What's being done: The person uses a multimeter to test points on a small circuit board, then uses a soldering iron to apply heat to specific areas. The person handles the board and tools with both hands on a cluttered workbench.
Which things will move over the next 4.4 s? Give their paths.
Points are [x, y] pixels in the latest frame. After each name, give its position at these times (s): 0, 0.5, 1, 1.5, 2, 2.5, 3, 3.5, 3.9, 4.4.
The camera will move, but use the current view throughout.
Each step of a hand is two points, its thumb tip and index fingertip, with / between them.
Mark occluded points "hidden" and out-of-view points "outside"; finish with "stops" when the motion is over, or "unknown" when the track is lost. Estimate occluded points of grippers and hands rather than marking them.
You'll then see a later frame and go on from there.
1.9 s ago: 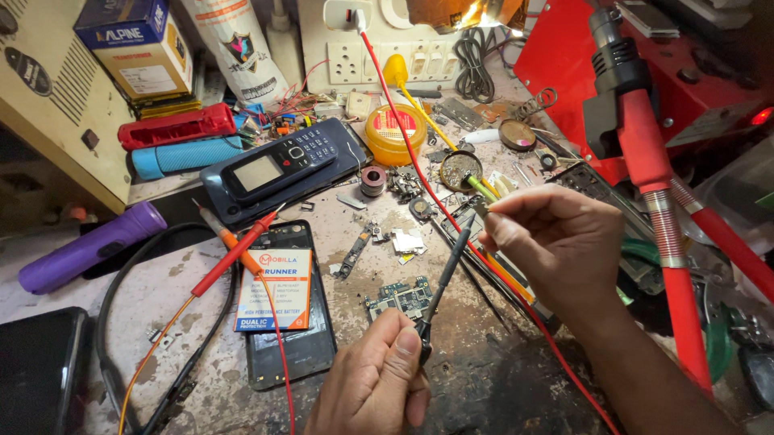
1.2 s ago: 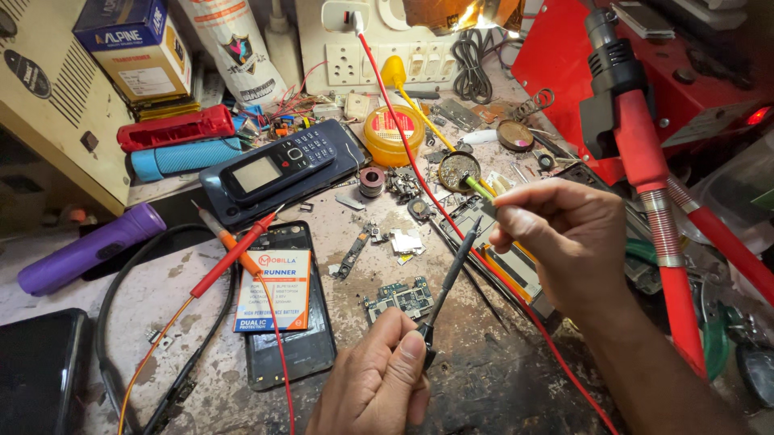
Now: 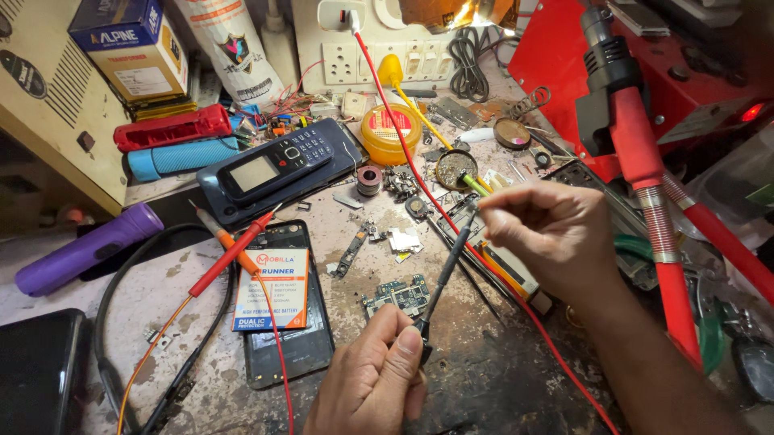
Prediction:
yellow soldering iron: [421, 337] [426, 342] [415, 343] [449, 342] [564, 174] [534, 178] [566, 193] [573, 341] [576, 330] [586, 331]
small green circuit board: [397, 298] [397, 298] [397, 298] [397, 298] [397, 298] [393, 307] [384, 304] [381, 304] [394, 303] [394, 303]
small metal blade: [476, 209] [499, 203] hidden hidden hidden hidden hidden hidden hidden hidden
left hand: [414, 325]/[416, 360] [413, 329]/[419, 352] [415, 330]/[413, 324] [418, 341]/[426, 337] [370, 349]/[355, 275] [376, 339]/[356, 295] [375, 347]/[350, 297] [391, 358]/[348, 316] [350, 294]/[342, 275] [385, 234]/[342, 205]
right hand: [491, 213]/[487, 203] [508, 202]/[509, 193] [503, 203]/[506, 186] [460, 396]/[460, 348] [577, 168]/[587, 171] [546, 167]/[551, 167] [589, 180]/[586, 183] [618, 344]/[601, 328] [621, 327]/[588, 319] [638, 328]/[595, 324]

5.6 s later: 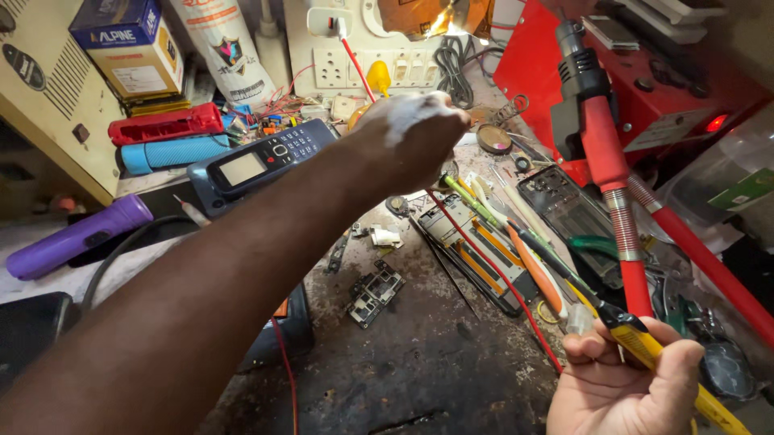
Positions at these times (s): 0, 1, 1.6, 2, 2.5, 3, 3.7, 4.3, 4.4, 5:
yellow soldering iron: [633, 335] [633, 333] [583, 329] [562, 339] [399, 283] [520, 342] [554, 358] [529, 347] stops
small green circuit board: [374, 294] [374, 294] [374, 294] [382, 322] [376, 322] [375, 305] stops
left hand: [435, 151]/[433, 142] [446, 136]/[448, 142] [367, 319]/[355, 311] [356, 333]/[346, 322] [342, 325]/[331, 318] [350, 334]/[337, 331] stops
right hand: [694, 361]/[640, 347] [694, 355]/[640, 337] [588, 353]/[596, 339] [585, 354]/[574, 333] [362, 368]/[384, 300] [514, 373]/[517, 312] [574, 343]/[579, 350] [548, 334]/[559, 343] stops

